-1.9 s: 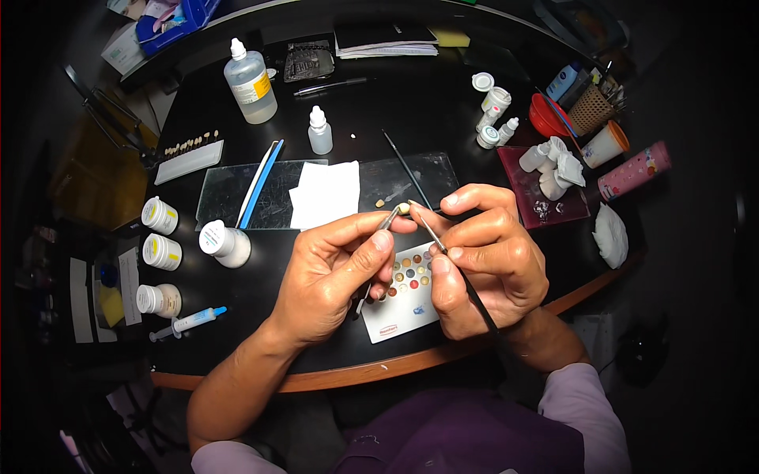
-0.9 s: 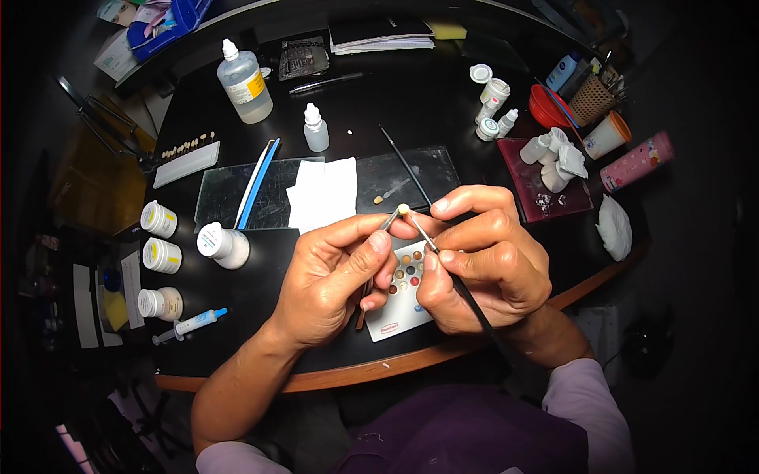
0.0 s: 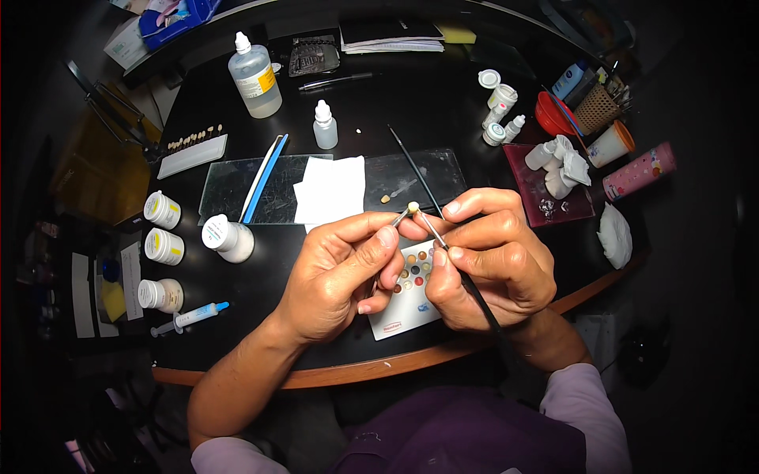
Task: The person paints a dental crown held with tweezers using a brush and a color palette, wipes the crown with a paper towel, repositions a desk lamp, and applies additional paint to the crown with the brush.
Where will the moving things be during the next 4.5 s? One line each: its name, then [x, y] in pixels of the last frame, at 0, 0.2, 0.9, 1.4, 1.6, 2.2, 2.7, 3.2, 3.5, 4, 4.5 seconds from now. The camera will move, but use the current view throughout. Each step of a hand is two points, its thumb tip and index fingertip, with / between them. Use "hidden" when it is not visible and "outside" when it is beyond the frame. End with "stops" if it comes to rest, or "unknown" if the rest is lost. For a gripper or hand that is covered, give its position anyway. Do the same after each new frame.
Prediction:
black-handled fine paintbrush: [464, 276] [463, 278] [515, 273] [516, 233] [506, 245] [462, 304] [570, 267] [540, 312] [543, 310] [511, 255] [503, 309]
metal tweezers: [391, 230] [391, 231] [386, 213] [395, 178] [398, 187] [373, 221] [367, 206] [370, 210] [364, 204] [385, 224] [401, 241]
small ivory dental crown: [413, 207] [413, 209] [426, 193] [422, 165] [426, 173] [415, 206] [398, 201] [399, 211] [392, 205] [406, 234] [419, 253]
left hand: [386, 223]/[420, 225] [386, 226]/[421, 227] [404, 230]/[417, 205] [400, 202]/[410, 182] [400, 210]/[412, 191] [388, 227]/[399, 198] [364, 217]/[377, 186] [367, 214]/[387, 184] [362, 209]/[380, 178] [375, 229]/[397, 206] [394, 247]/[412, 226]
right hand: [432, 249]/[458, 255] [431, 252]/[456, 258] [495, 253]/[503, 248] [494, 209]/[495, 212] [485, 217]/[486, 221] [421, 276]/[421, 275] [531, 230]/[550, 216] [504, 298]/[507, 298] [507, 296]/[510, 296] [476, 257]/[479, 243] [455, 272]/[473, 278]

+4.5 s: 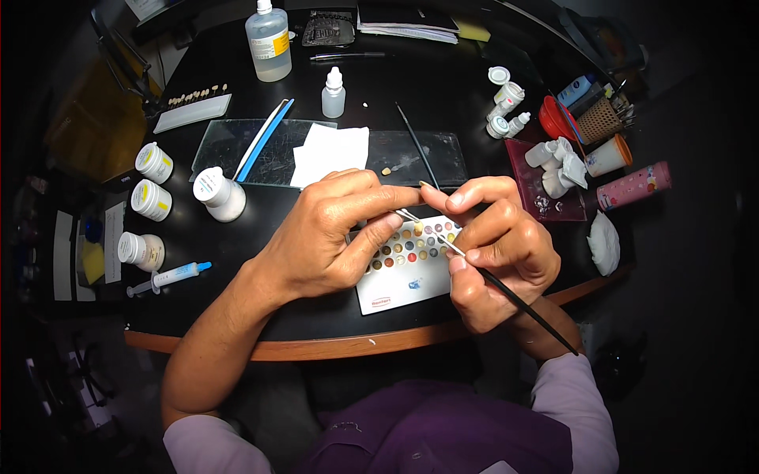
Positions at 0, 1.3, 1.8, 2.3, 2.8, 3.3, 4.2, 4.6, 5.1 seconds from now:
small ivory dental crown: [419, 226] [418, 229] [419, 230] [419, 229] [418, 229] [418, 229] [419, 224] [419, 210] [421, 204]
left hand: [394, 217]/[414, 198] [389, 220]/[418, 199] [390, 221]/[415, 201] [393, 220]/[414, 199] [393, 221]/[418, 199] [393, 219]/[418, 198] [393, 218]/[416, 195] [391, 216]/[410, 183] [393, 214]/[407, 189]
right hand: [455, 247]/[476, 252] [448, 249]/[467, 258] [450, 248]/[472, 258] [450, 250]/[468, 260] [443, 257]/[467, 261] [444, 255]/[468, 259] [443, 258]/[465, 262] [450, 248]/[471, 252] [455, 236]/[472, 244]

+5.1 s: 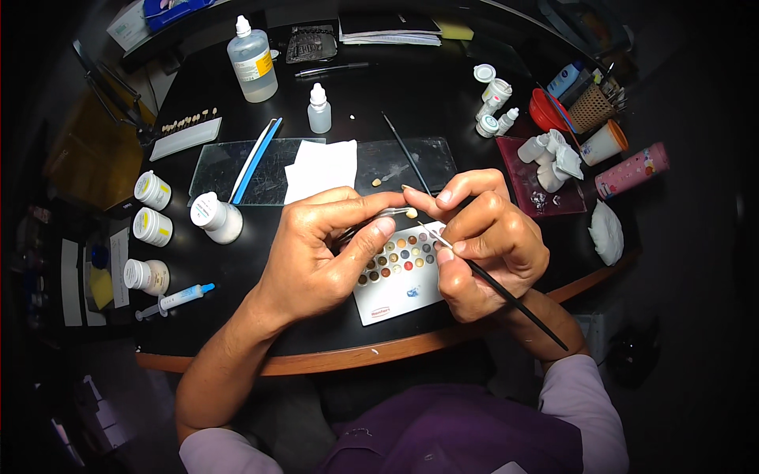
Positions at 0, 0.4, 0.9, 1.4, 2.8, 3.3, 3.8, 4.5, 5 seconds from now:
black-handled fine paintbrush: [492, 282] [490, 278] [485, 284] [443, 288] [497, 292] [496, 293] [494, 298] [498, 293] [497, 290]
metal tweezers: [382, 213] [385, 213] [382, 213] [362, 199] [387, 230] stops
small ivory dental crown: [412, 212] [416, 211] [412, 210] [393, 188] [412, 239] stops
left hand: [384, 225]/[396, 198] [385, 223]/[398, 201] [383, 223]/[397, 200] [375, 206]/[384, 181] [383, 238]/[403, 212] [384, 237]/[404, 212] [375, 237]/[397, 212] stops
right hand: [446, 241]/[462, 248] [436, 236]/[456, 240] [430, 243]/[450, 250] [396, 271]/[400, 264] [448, 257]/[463, 261] [447, 258]/[462, 261] [446, 261]/[459, 266] [446, 257]/[466, 262] [448, 254]/[465, 262]

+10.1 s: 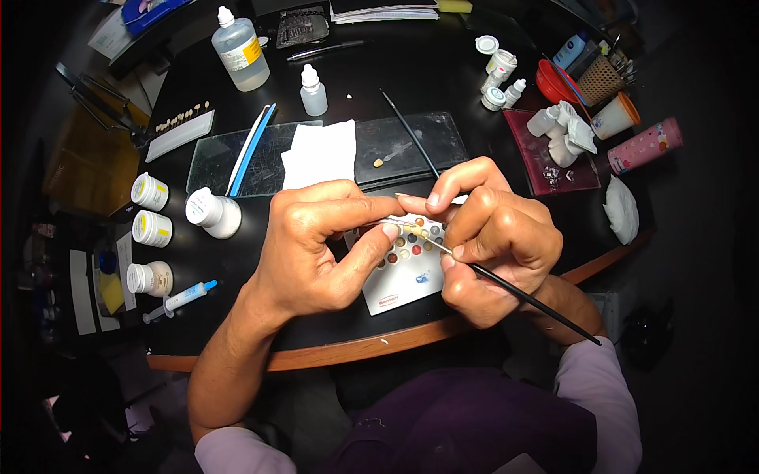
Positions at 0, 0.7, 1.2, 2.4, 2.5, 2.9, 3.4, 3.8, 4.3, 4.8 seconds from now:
black-handled fine paintbrush: [508, 284] [504, 285] [508, 282] [545, 201] [545, 200] [512, 178] [426, 165] [532, 182] [487, 375] [444, 378]
metal tweezers: [385, 220] [385, 220] [386, 220] [319, 163] [320, 161] [317, 156] [317, 147] [319, 157] [386, 407] [373, 387]
small ivory dental crown: [415, 229] [415, 228] [415, 229] [344, 164] [345, 163] [343, 157] [343, 144] [347, 156] [405, 409] [382, 379]
small beige dental crown: [378, 162] [378, 162] [378, 162] [378, 162] [378, 162] [378, 162] [379, 161] [444, 168] [435, 379] [394, 389]
left hand: [377, 229]/[400, 198] [377, 227]/[400, 198] [377, 228]/[400, 200] [328, 167]/[338, 156] [326, 168]/[336, 155] [324, 160]/[334, 148] [319, 149]/[328, 137] [323, 159]/[334, 145] [389, 407]/[392, 376] [378, 387]/[377, 373]
right hand: [455, 250]/[468, 254] [450, 245]/[467, 253] [451, 243]/[468, 249] [489, 157]/[503, 166] [485, 154]/[499, 163] [444, 139]/[442, 143] [386, 159]/[397, 153] [443, 173]/[480, 176] [442, 379]/[473, 378] [404, 385]/[427, 380]

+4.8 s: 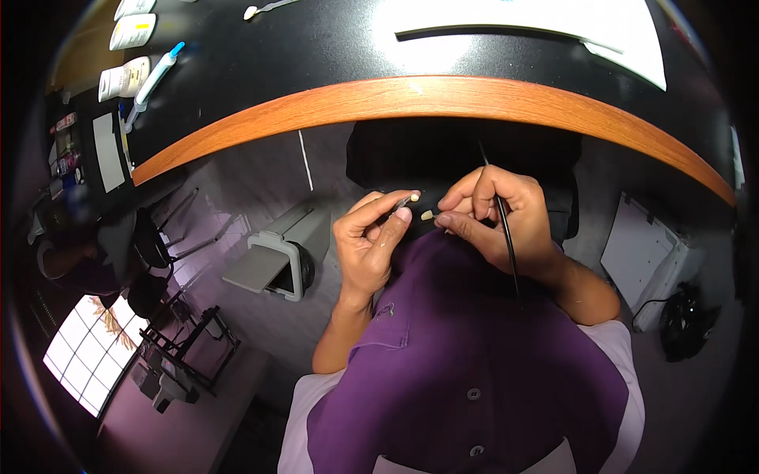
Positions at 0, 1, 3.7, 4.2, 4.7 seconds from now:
small beige dental crown: [427, 214] [424, 192] hidden hidden hidden
right hand: [444, 213]/[479, 214] [443, 191]/[482, 201] unknown

